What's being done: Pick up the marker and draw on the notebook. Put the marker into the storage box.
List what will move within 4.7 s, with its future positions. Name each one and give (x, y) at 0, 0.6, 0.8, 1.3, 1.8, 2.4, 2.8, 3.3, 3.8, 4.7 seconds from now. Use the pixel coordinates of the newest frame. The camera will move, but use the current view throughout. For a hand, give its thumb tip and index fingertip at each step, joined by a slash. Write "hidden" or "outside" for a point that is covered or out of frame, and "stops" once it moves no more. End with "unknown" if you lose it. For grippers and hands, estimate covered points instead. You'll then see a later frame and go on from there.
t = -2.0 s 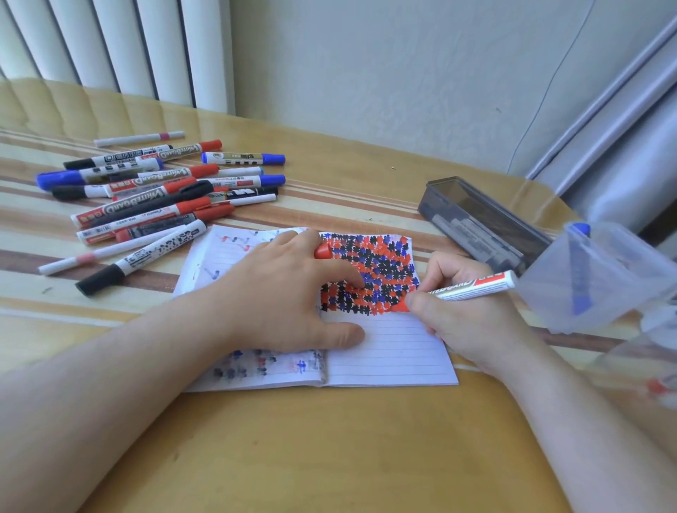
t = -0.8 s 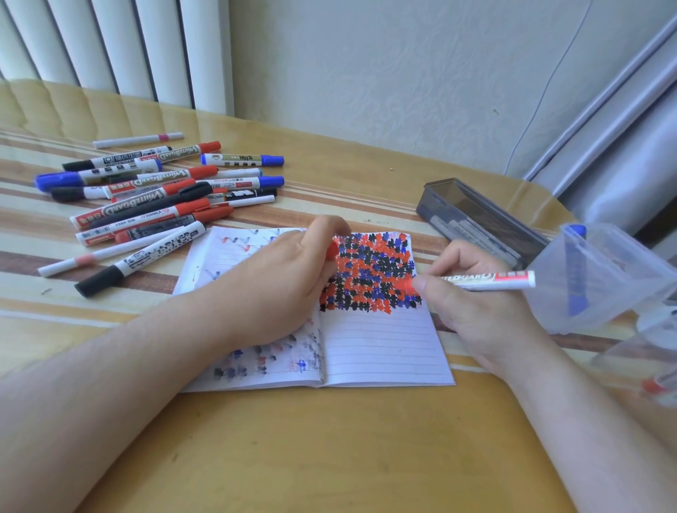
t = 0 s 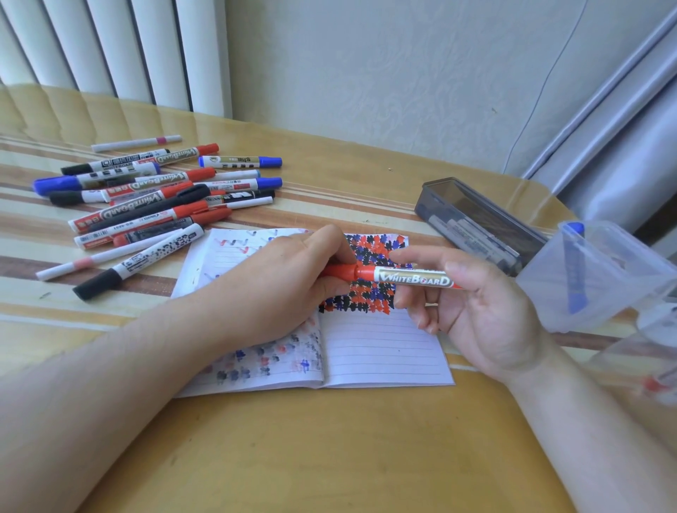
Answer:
white whiteboard marker with red cap: (397, 276) (371, 309) (374, 308) (396, 276) outside outside stops
white marker with black cap: (142, 260) (142, 260) (142, 260) (142, 260) (142, 260) (142, 260) (153, 240) (172, 205) (377, 232) (445, 227)
left hand: (348, 282)/(345, 262) (382, 362)/(363, 310) (382, 369)/(360, 312) (348, 300)/(360, 254) (343, 316)/(349, 294) (340, 317)/(350, 292) (202, 212)/(219, 199) (189, 134)/(224, 118) (337, 239)/(347, 219) (355, 309)/(350, 248)
right hand: (440, 270)/(393, 262) (361, 307)/(362, 293) (352, 308)/(360, 292) (407, 293)/(407, 290) outside (434, 311)/(428, 274) (326, 263)/(337, 255) (341, 256)/(345, 252) (326, 246)/(340, 241) (408, 237)/(409, 231)

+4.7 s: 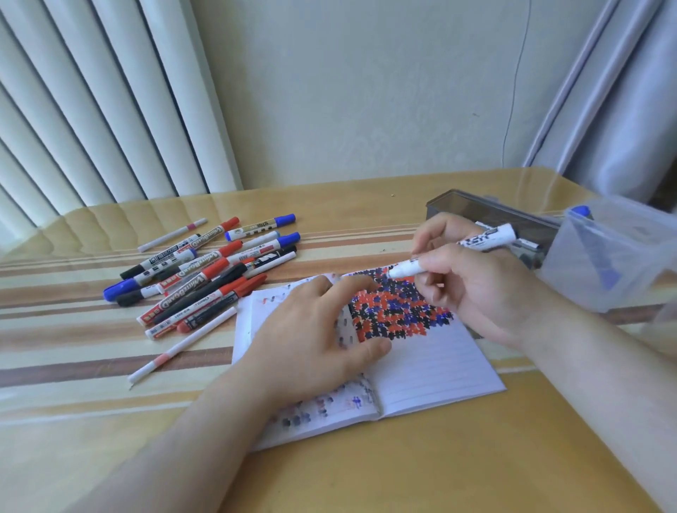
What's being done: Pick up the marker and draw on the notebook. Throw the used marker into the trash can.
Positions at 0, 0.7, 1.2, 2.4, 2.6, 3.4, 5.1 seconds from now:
white marker with black cap: (450, 252) (481, 290) (479, 294) (440, 293) (423, 301) outside hidden
thin white pen with pink band: (182, 346) (182, 346) (182, 346) (182, 346) (182, 346) hidden (204, 326)
left hand: (391, 339)/(373, 284) (396, 363)/(387, 306) (396, 362)/(387, 306) (371, 320)/(363, 310) (372, 324)/(367, 313) outside (190, 341)/(190, 325)
right hand: (421, 264)/(420, 259) (441, 307)/(459, 309) (440, 311)/(459, 313) (465, 277)/(421, 286) (453, 282)/(408, 294) outside (369, 326)/(350, 325)

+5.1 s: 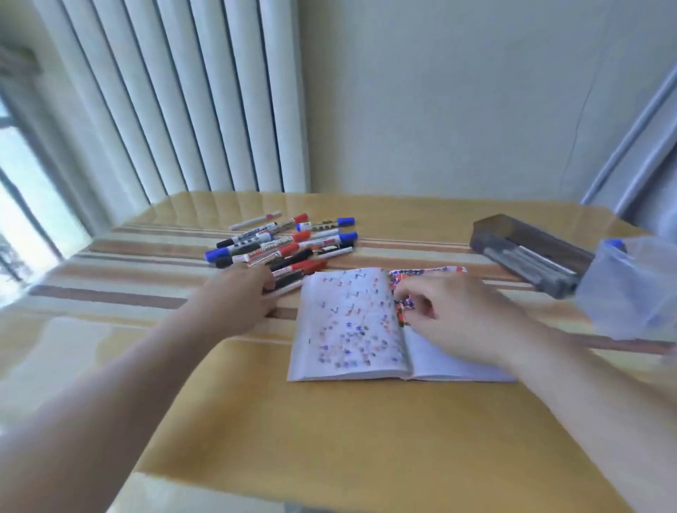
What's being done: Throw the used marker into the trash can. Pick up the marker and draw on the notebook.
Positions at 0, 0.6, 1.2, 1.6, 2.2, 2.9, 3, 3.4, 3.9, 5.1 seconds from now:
thin white pen with pink band: (277, 291) (448, 270) (484, 264) (517, 295) (499, 303) (498, 303) (500, 303) (509, 290) (447, 288) outside
left hand: (269, 297)/(268, 286) (419, 285)/(435, 289) (428, 285)/(421, 259) (432, 335)/(430, 297) (433, 335)/(430, 298) (435, 335)/(431, 296) (435, 333)/(431, 296) (386, 290)/(415, 259) (412, 303)/(420, 256) outside
right hand: (410, 306)/(395, 303) (419, 255)/(391, 251) (498, 226)/(447, 255) (477, 313)/(485, 310) (465, 322)/(480, 321) (463, 322)/(480, 321) (466, 321)/(481, 320) (464, 303)/(484, 298) (488, 293)/(446, 291) outside

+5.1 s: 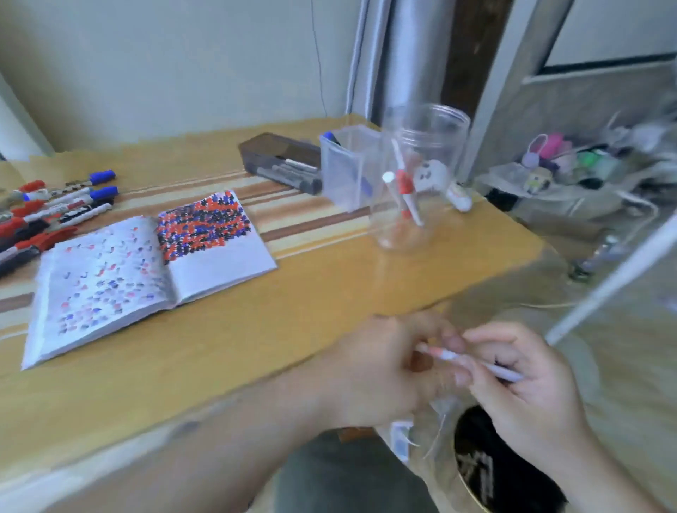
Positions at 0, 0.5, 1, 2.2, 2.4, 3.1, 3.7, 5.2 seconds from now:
thin white pen with pink band: (471, 363) outside hidden hidden hidden hidden hidden hidden
black marker with red cap and red end: (26, 254) (26, 254) (26, 254) outside (87, 178) (192, 196) (248, 196) (253, 205)
left hand: (467, 373)/(458, 354) (465, 458)/(471, 458) (460, 434)/(475, 412) (5, 229)/outside (98, 181)/(100, 193) (174, 217)/(161, 223) (201, 260)/(197, 221) (198, 256)/(193, 218)
right hand: (463, 355)/(468, 338) outside (442, 419)/(433, 413) (186, 225)/(179, 227) (147, 224)/(126, 168) (155, 210)/(173, 210) (221, 220)/(224, 215) (230, 228)/(238, 224)

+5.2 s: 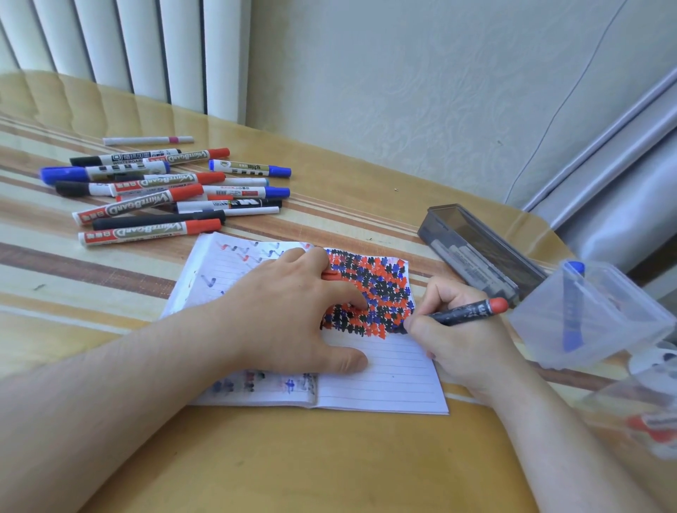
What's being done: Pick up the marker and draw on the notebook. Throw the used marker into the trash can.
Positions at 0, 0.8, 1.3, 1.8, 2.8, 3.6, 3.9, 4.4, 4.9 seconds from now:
black marker with red cap and red end: (453, 315) (416, 298) (383, 322) (376, 324) hidden hidden hidden hidden hidden
white whiteboard marker with red cap: (150, 232) (150, 232) (150, 232) (150, 232) (150, 232) (150, 232) (193, 224) (170, 208) (428, 294)
left hand: (373, 356)/(375, 290) (355, 294)/(352, 283) (379, 358)/(380, 309) (363, 354)/(360, 329) outside (432, 380)/(463, 377) (189, 232)/(207, 216) (184, 205)/(171, 228) (371, 282)/(362, 280)
right hand: (406, 321)/(423, 328) (453, 297)/(398, 284) (369, 324)/(384, 318) (358, 325)/(380, 312) outside outside/(472, 510) (331, 287)/(329, 288) (337, 295)/(333, 288) (383, 259)/(368, 242)

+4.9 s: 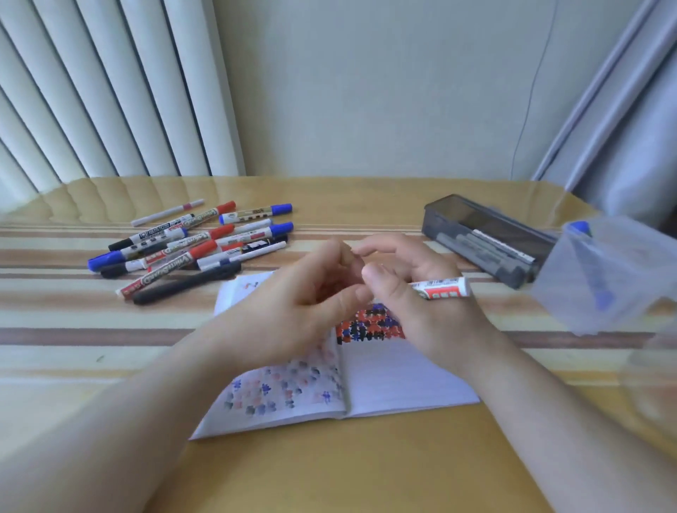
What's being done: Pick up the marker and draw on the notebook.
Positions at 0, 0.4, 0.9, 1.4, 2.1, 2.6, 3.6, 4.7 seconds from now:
white whiteboard marker with red cap: (418, 290) (404, 286) (430, 309) (459, 316) (461, 307) (466, 302) (432, 300) (395, 344)
left hand: (367, 290)/(360, 290) (382, 306)/(395, 302) (413, 325)/(405, 283) (401, 363)/(391, 297) (402, 360)/(391, 298) (402, 360)/(391, 297) (367, 317)/(360, 297) (401, 371)/(375, 347)
right hand: (369, 267)/(354, 255) (361, 268)/(348, 260) (431, 267)/(396, 272) (422, 333)/(430, 328) (425, 320)/(440, 323) (430, 315)/(442, 321) (447, 297)/(405, 292) (377, 349)/(402, 335)

